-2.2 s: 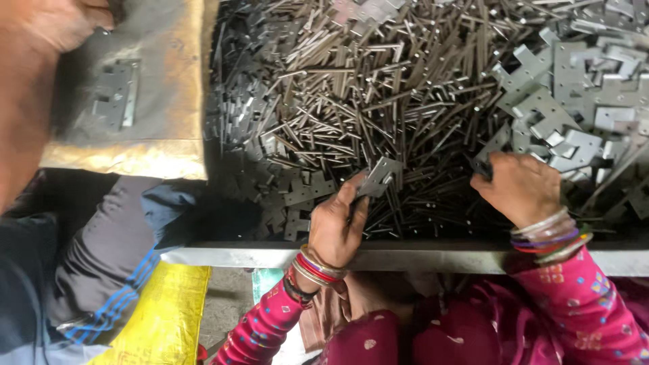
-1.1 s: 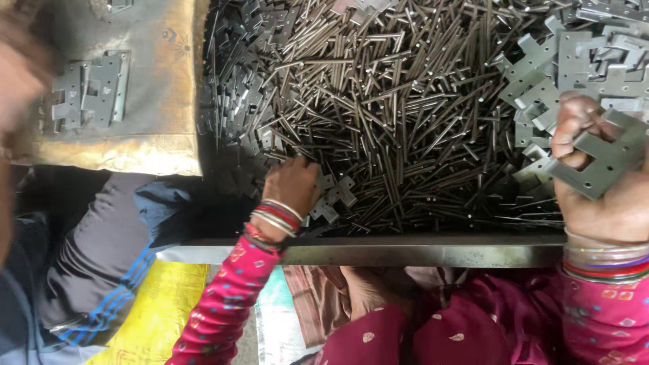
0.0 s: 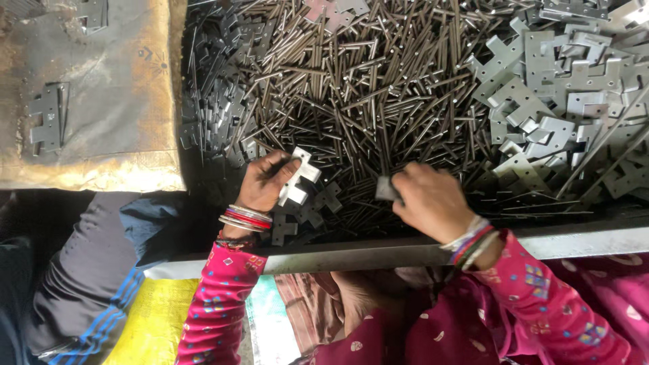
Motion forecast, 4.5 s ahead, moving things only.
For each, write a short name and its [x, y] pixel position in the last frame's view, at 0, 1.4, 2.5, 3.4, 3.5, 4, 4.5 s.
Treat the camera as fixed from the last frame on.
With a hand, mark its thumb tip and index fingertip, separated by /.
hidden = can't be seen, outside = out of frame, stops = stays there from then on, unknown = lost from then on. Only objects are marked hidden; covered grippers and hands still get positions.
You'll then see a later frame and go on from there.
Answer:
wide steel hinge leaf: [388, 189] [95, 106] [95, 106] hidden hidden hidden hidden
wide steel hinge leaf: hidden [505, 178] [426, 177] [274, 144] [200, 109] [75, 93] [75, 93]
narrow steel hinge leaf: hidden [322, 201] [331, 176] hidden hidden hidden hidden
wide steel hinge leaf: hidden hidden hidden hidden hidden [506, 155] [533, 172]
left hand: [297, 164]/[298, 164] [190, 122]/[160, 102] [328, 184]/[323, 174] [263, 179]/[256, 156] [192, 139]/[183, 120] [201, 135]/[186, 127] [284, 205]/[288, 191]
right hand: [396, 202]/[402, 190] [514, 171]/[506, 161] [415, 193]/[424, 181] [481, 178]/[502, 176] [493, 177]/[511, 165] [486, 165]/[503, 149] [530, 151]/[509, 154]

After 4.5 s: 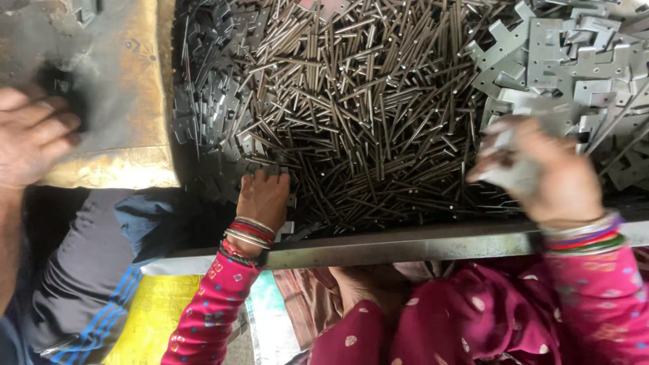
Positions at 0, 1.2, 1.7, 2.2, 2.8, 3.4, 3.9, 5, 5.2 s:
wide steel hinge leaf: [519, 154] [382, 180] [66, 90] [61, 107] [61, 107] [61, 107] [61, 107] hidden hidden
wide steel hinge leaf: hidden hidden [506, 113] [447, 147] [491, 149] [474, 132] [376, 167] [87, 98] [87, 98]
narrow steel hinge leaf: hidden hidden hidden hidden [273, 155] [273, 155] [366, 188] hidden hidden
wide steel hinge leaf: hidden hidden hidden hidden hidden hidden hidden [580, 137] [537, 136]
left hand: [279, 201]/[282, 187] [376, 210]/[360, 170] [94, 112]/[76, 85] [263, 157]/[254, 134] [268, 159]/[266, 152] [272, 183]/[274, 146] [367, 199]/[362, 169] [288, 178]/[279, 156] [287, 166]/[280, 150]
right hand: [518, 135]/[498, 139] [366, 195]/[369, 158] [509, 135]/[530, 118] [504, 148]/[498, 137] [475, 143]/[466, 147] [467, 132]/[456, 129] [390, 193]/[389, 156] [634, 122]/[584, 109] [529, 131]/[517, 131]

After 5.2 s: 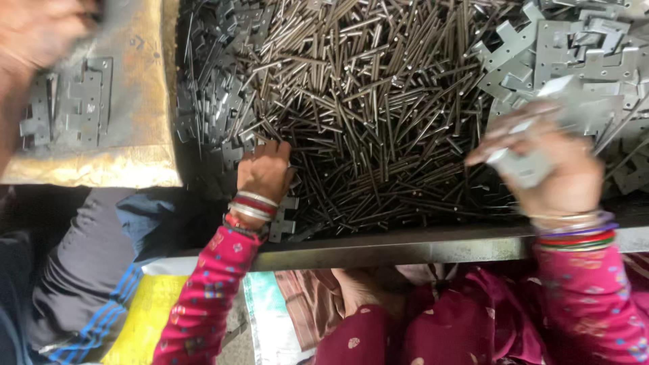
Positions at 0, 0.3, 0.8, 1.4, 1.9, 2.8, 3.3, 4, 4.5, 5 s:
wide steel hinge leaf: [542, 137] [373, 193] [468, 142] [346, 181] [70, 79] [72, 118] [72, 118] [72, 118] hidden hidden
narrow steel hinge leaf: hidden [306, 156] [286, 155] [346, 195] hidden hidden hidden hidden hidden hidden
wide steel hinge leaf: hidden hidden hidden hidden [483, 145] [391, 190] [345, 211] [363, 174] [220, 117] [73, 122]
narrow steel hinge leaf: hidden hidden hidden hidden hidden [280, 180] [286, 179] [355, 183] hidden hidden
wide steel hinge leaf: hidden hidden hidden hidden hidden hidden hidden hidden [496, 112] [488, 137]
left hand: [290, 167]/[283, 151] [275, 153]/[266, 135] [280, 182]/[283, 150] [332, 200]/[336, 170] [78, 120]/[60, 100] [309, 191]/[294, 181] [280, 168]/[278, 160] [354, 195]/[350, 165] [228, 161]/[222, 137] [175, 130]/[157, 122]
right hand: [535, 132]/[522, 132] [378, 207]/[386, 198] [436, 150]/[436, 146] [403, 190]/[410, 156] [482, 160]/[494, 145] [387, 202]/[392, 192] [364, 223]/[357, 210] [378, 199]/[387, 153] [500, 122]/[513, 115] [517, 123]/[519, 121]

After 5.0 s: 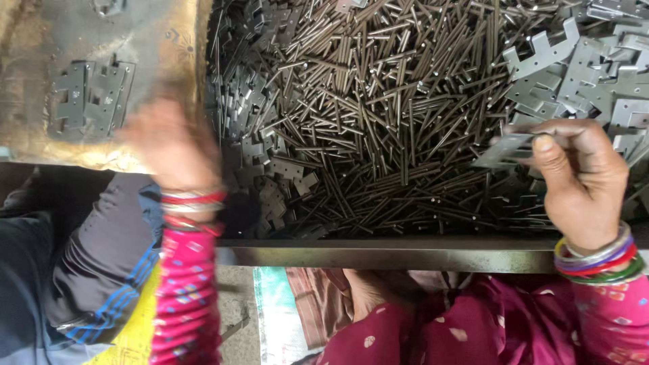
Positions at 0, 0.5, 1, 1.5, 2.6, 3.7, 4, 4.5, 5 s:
wide steel hinge leaf: [510, 150] [523, 168] [358, 206] [512, 146] [392, 166] [116, 76] [120, 83] [120, 83] hidden
narrow steel hinge leaf: hidden hidden [289, 159] [310, 175] [382, 177] hidden hidden hidden hidden
wide steel hinge leaf: hidden hidden hidden hidden hidden [524, 154] [611, 159] [404, 192] [423, 188]
left hand: [197, 121]/[181, 112] [290, 171]/[293, 155] [294, 166]/[281, 149] [305, 182]/[297, 159] [371, 187]/[377, 163] [162, 105]/[132, 85] [309, 178]/[304, 172] [312, 194]/[311, 178] [327, 194]/[306, 170]
right hand: [541, 138]/[542, 137] [569, 133]/[526, 141] [373, 206]/[366, 198] [480, 145]/[485, 141] [407, 195]/[415, 148] [572, 139]/[565, 124] [606, 166]/[604, 131] [418, 205]/[415, 190] [429, 208]/[428, 189]

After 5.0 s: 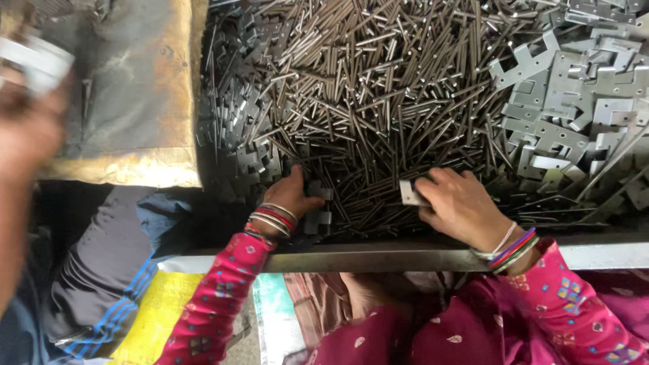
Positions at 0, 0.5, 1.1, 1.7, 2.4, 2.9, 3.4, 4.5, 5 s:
wide steel hinge leaf: [414, 193] [497, 167] [292, 159] [88, 92] [88, 92] hidden hidden hidden hidden
narrow steel hinge leaf: [318, 207] [293, 162] [289, 167] hidden hidden hidden hidden hidden hidden
wide steel hinge leaf: hidden hidden hidden [573, 102] [407, 166] [435, 155] [449, 163] [113, 80] hidden
left hand: [321, 200]/[299, 177] [280, 146]/[296, 139] [279, 190]/[281, 163] [180, 135]/[165, 116] [252, 174]/[247, 162] [245, 153]/[233, 145] [289, 153]/[300, 149] [176, 123]/[152, 96] [254, 146]/[244, 132]
right hand: [421, 212]/[419, 193] [486, 143]/[470, 140] [471, 141]/[495, 133] [567, 111]/[575, 105] [413, 174]/[403, 160] [418, 165]/[435, 153] [438, 163]/[423, 156] [541, 62]/[573, 43] [613, 51]/[586, 54]

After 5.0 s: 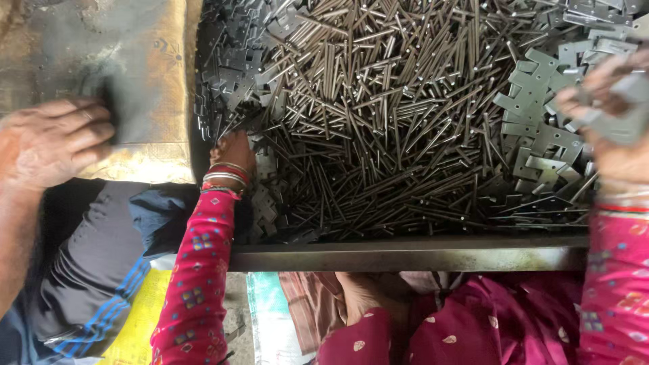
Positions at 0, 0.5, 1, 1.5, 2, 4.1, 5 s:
wide steel hinge leaf: [619, 106] [365, 194] [462, 160] [381, 171] [185, 82] hidden hidden
narrow steel hinge leaf: hidden [260, 161] [264, 154] [374, 179] [178, 86] hidden hidden
pair of long thin metal rods: [635, 159] [635, 159] [635, 159] [635, 159] hidden hidden [409, 137]
left hand: [248, 150]/[238, 136] [273, 166]/[267, 153] [247, 156]/[237, 127] [375, 199]/[370, 170] [175, 105]/[160, 111] [186, 220]/[177, 222] [183, 226]/[178, 217]
right hand: [620, 69]/[591, 69] [378, 193]/[375, 186] [454, 152]/[433, 153] [373, 177]/[369, 156] [516, 95]/[544, 72] [572, 148]/[580, 142] [442, 174]/[465, 134]

